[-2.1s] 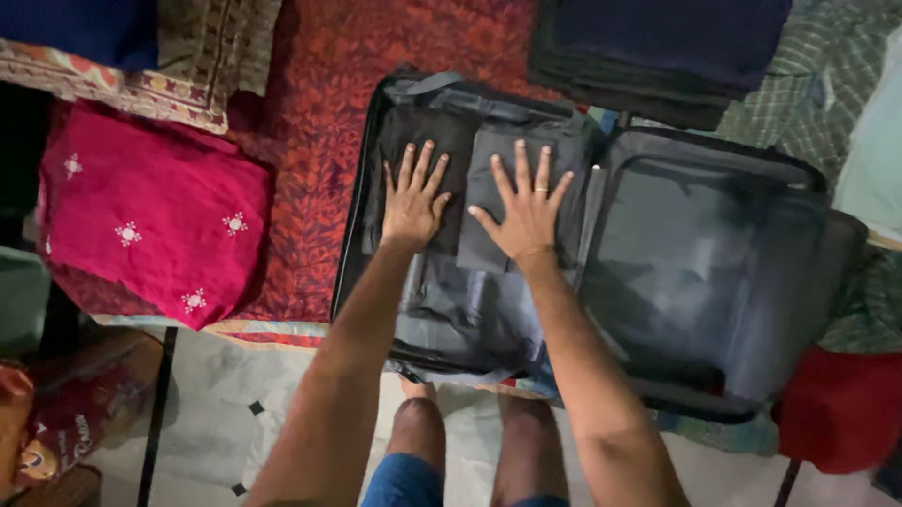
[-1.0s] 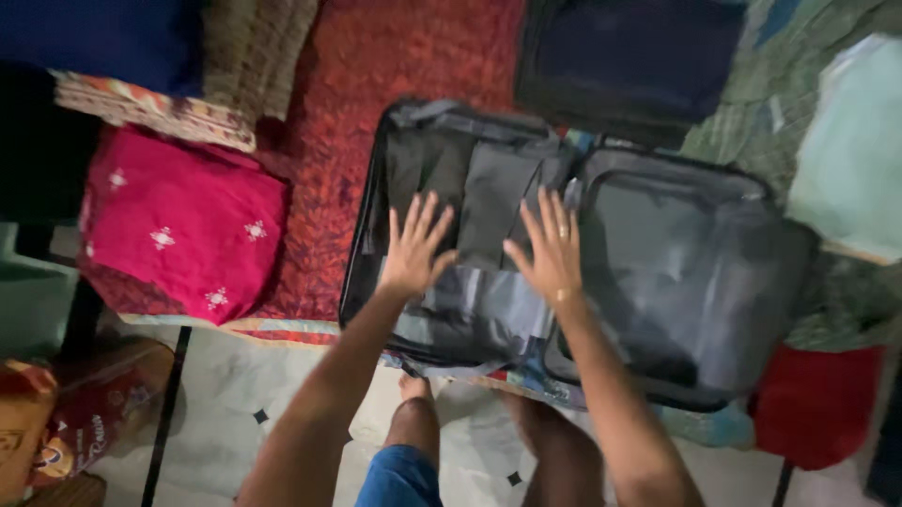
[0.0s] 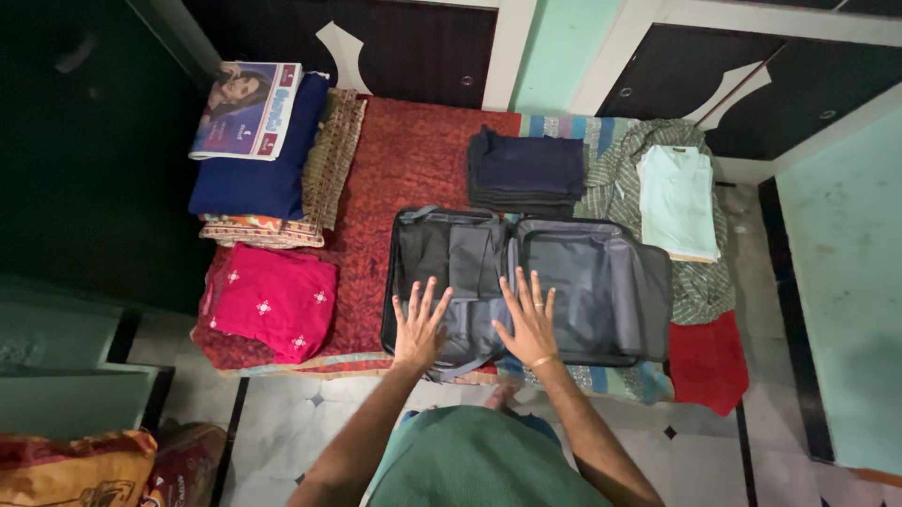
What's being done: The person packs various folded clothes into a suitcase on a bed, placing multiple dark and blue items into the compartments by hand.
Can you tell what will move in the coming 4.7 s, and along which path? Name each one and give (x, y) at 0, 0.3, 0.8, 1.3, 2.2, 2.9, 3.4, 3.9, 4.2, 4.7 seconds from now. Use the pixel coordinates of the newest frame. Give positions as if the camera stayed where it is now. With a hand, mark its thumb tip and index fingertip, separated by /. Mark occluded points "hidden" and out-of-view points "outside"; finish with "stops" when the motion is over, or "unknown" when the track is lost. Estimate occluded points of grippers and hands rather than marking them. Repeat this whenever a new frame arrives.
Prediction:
navy blue folded trousers: (533, 165) (533, 165) (533, 165) (533, 165) (533, 165) (539, 163) (551, 179) (562, 195) (592, 186) (597, 184)
left hand: (444, 330)/(449, 289) (450, 325)/(452, 282) (489, 291)/(508, 248) (543, 213)/(524, 178) (505, 203)/(497, 202) (509, 187)/(508, 191) (516, 183)/(515, 187) (542, 177)/(541, 187) (583, 170)/(579, 184) (602, 174)/(590, 186)
right hand: (494, 324)/(504, 277) (492, 316)/(503, 271) (546, 285)/(555, 240) (581, 214)/(582, 178) (564, 193)/(565, 196) (571, 189)/(567, 195) (595, 194)/(586, 189) (611, 195)/(603, 202) (614, 176)/(608, 185) (606, 168)/(595, 184)

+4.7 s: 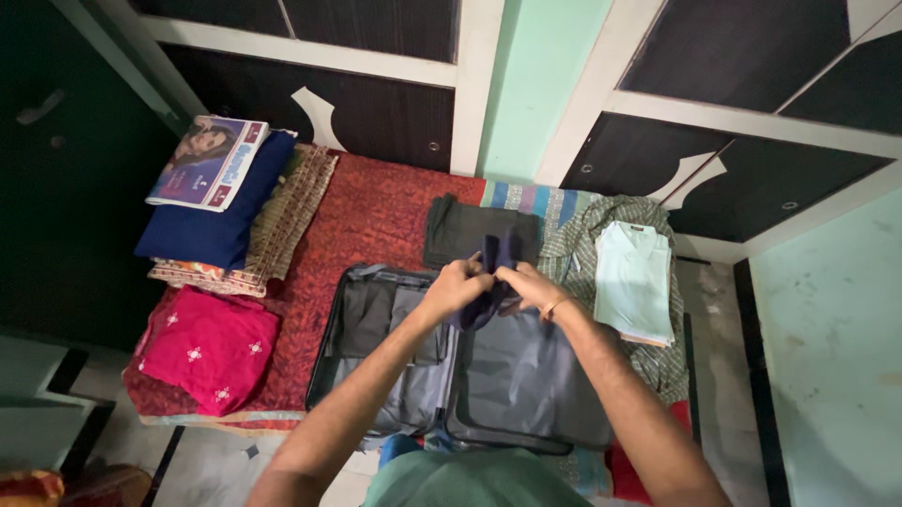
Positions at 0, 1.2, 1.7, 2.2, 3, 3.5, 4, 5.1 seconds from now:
navy blue folded trousers: (489, 286) (481, 263) (491, 253) (480, 264) (482, 283) (494, 279) (469, 240) (458, 265)
left hand: (488, 278)/(481, 287) (492, 294)/(490, 281) (424, 270)/(456, 266) (441, 251)/(462, 251) (452, 269)/(466, 266) (456, 261)/(463, 256) (461, 266)/(484, 252) (455, 265)/(477, 256)
right hand: (497, 271)/(490, 284) (497, 264)/(487, 280) (527, 273)/(519, 266) (547, 304)/(532, 291) (535, 223)/(541, 214) (514, 272)/(529, 234) (474, 274)/(481, 211) (500, 276)/(482, 242)

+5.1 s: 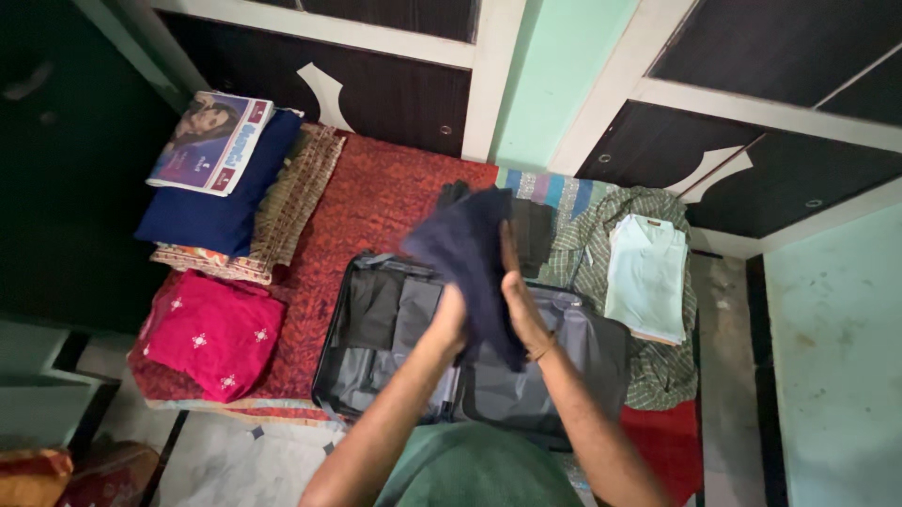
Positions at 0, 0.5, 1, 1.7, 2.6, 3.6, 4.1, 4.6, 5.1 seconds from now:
navy blue folded trousers: (472, 261) (510, 291) (490, 297) (367, 267) (359, 258) (386, 281) (409, 277) (401, 301) (397, 323)
left hand: (468, 259)/(491, 249) (495, 287)/(489, 247) (418, 299)/(408, 260) (343, 262)/(379, 243) (292, 237)/(333, 217) (287, 243)/(327, 223) (407, 263)/(391, 220) (355, 261)/(329, 212) (338, 293)/(365, 284)
right hand: (518, 276)/(498, 237) (522, 295)/(514, 260) (529, 280)/(488, 259) (369, 334)/(381, 251) (473, 291)/(441, 255) (465, 295)/(464, 270) (449, 276)/(412, 233) (443, 292)/(402, 252) (469, 311)/(431, 291)

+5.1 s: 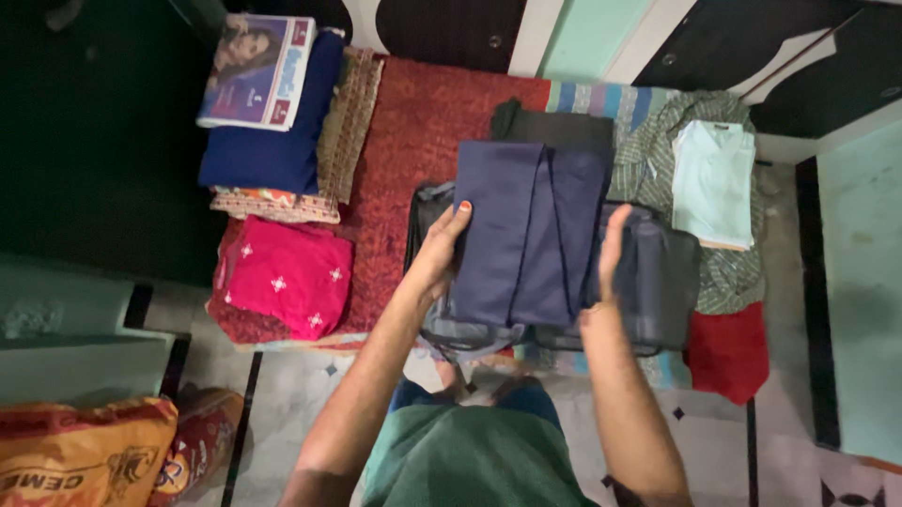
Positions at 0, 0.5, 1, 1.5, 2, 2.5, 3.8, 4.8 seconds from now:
navy blue folded trousers: (528, 232) (504, 288) (494, 305) (488, 312) (495, 310) (471, 310) (481, 313) (481, 313)
dark grey folded trousers: (431, 218) (431, 218) (431, 218) (431, 218) (431, 218) (431, 218) (431, 218) (450, 225)
left hand: (466, 206)/(482, 198) (462, 271)/(472, 263) (461, 300)/(465, 285) (465, 305)/(466, 295) (469, 309)/(455, 301) (474, 335)/(471, 339) (471, 316)/(469, 290) (454, 263)/(455, 259)
right hand: (612, 211)/(559, 197) (520, 287)/(520, 271) (504, 302)/(508, 294) (497, 309)/(508, 306) (502, 305)/(517, 303) (470, 292)/(471, 285) (477, 311)/(489, 284) (450, 273)/(453, 264)

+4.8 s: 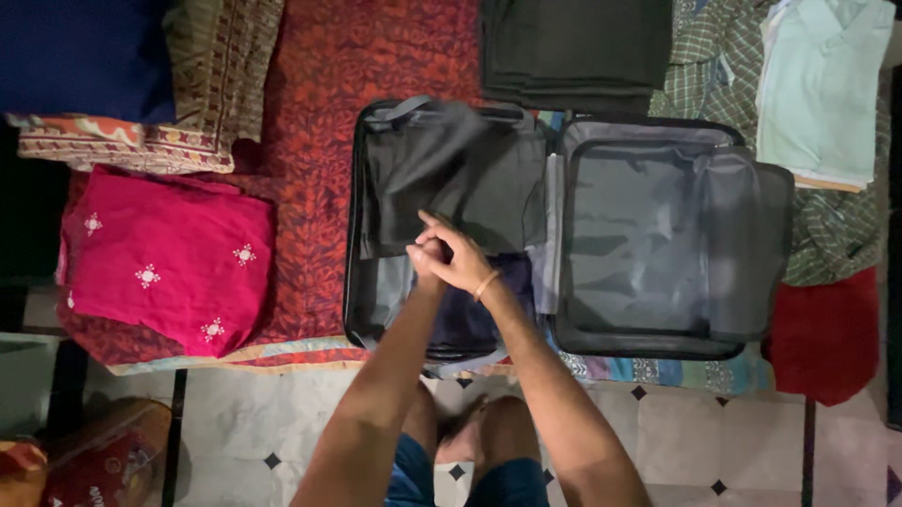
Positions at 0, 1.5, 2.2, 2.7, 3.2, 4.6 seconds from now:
light grey folded trousers: (507, 190) (486, 179) (504, 190) stops
left hand: (432, 227)/(433, 218) (484, 248)/(493, 206) (500, 290)/(496, 242) (494, 269)/(474, 220) (515, 255)/(468, 205) (530, 73)/(542, 87)
right hand: (427, 249)/(430, 233) (561, 189)/(507, 182) (520, 237)/(546, 221) (491, 219)/(481, 184) (499, 176)/(458, 155) (644, 92)/(637, 90)

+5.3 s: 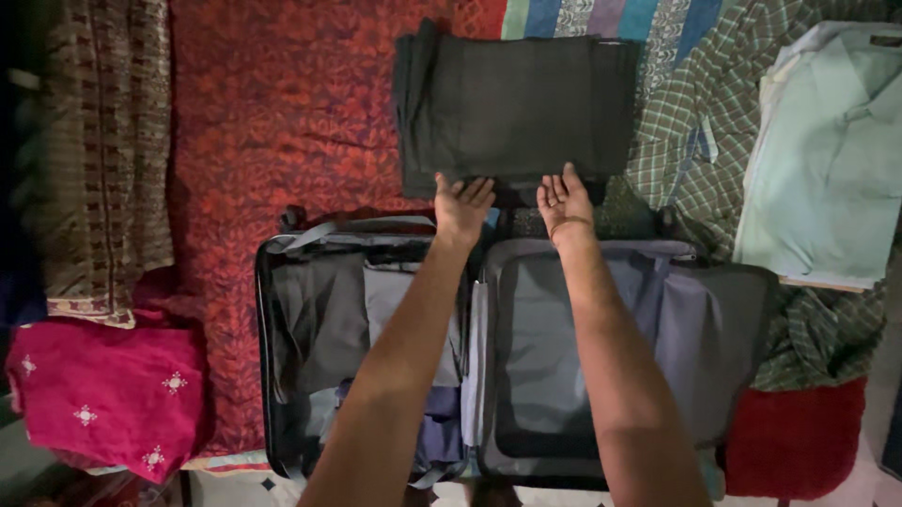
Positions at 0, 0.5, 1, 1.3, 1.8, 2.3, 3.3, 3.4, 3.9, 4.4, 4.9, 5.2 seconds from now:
charcoal folded trousers: (514, 108) (521, 116) (504, 218) (505, 306) outside outside hidden hidden outside outside outside outside
left hand: (437, 175)/(462, 181) (462, 166)/(468, 173) (430, 224)/(445, 206) (344, 441)/(395, 363) unknown
right hand: (571, 165)/(562, 166) (574, 169)/(561, 167) (597, 249)/(578, 235) (690, 418)/(673, 360) outside unknown

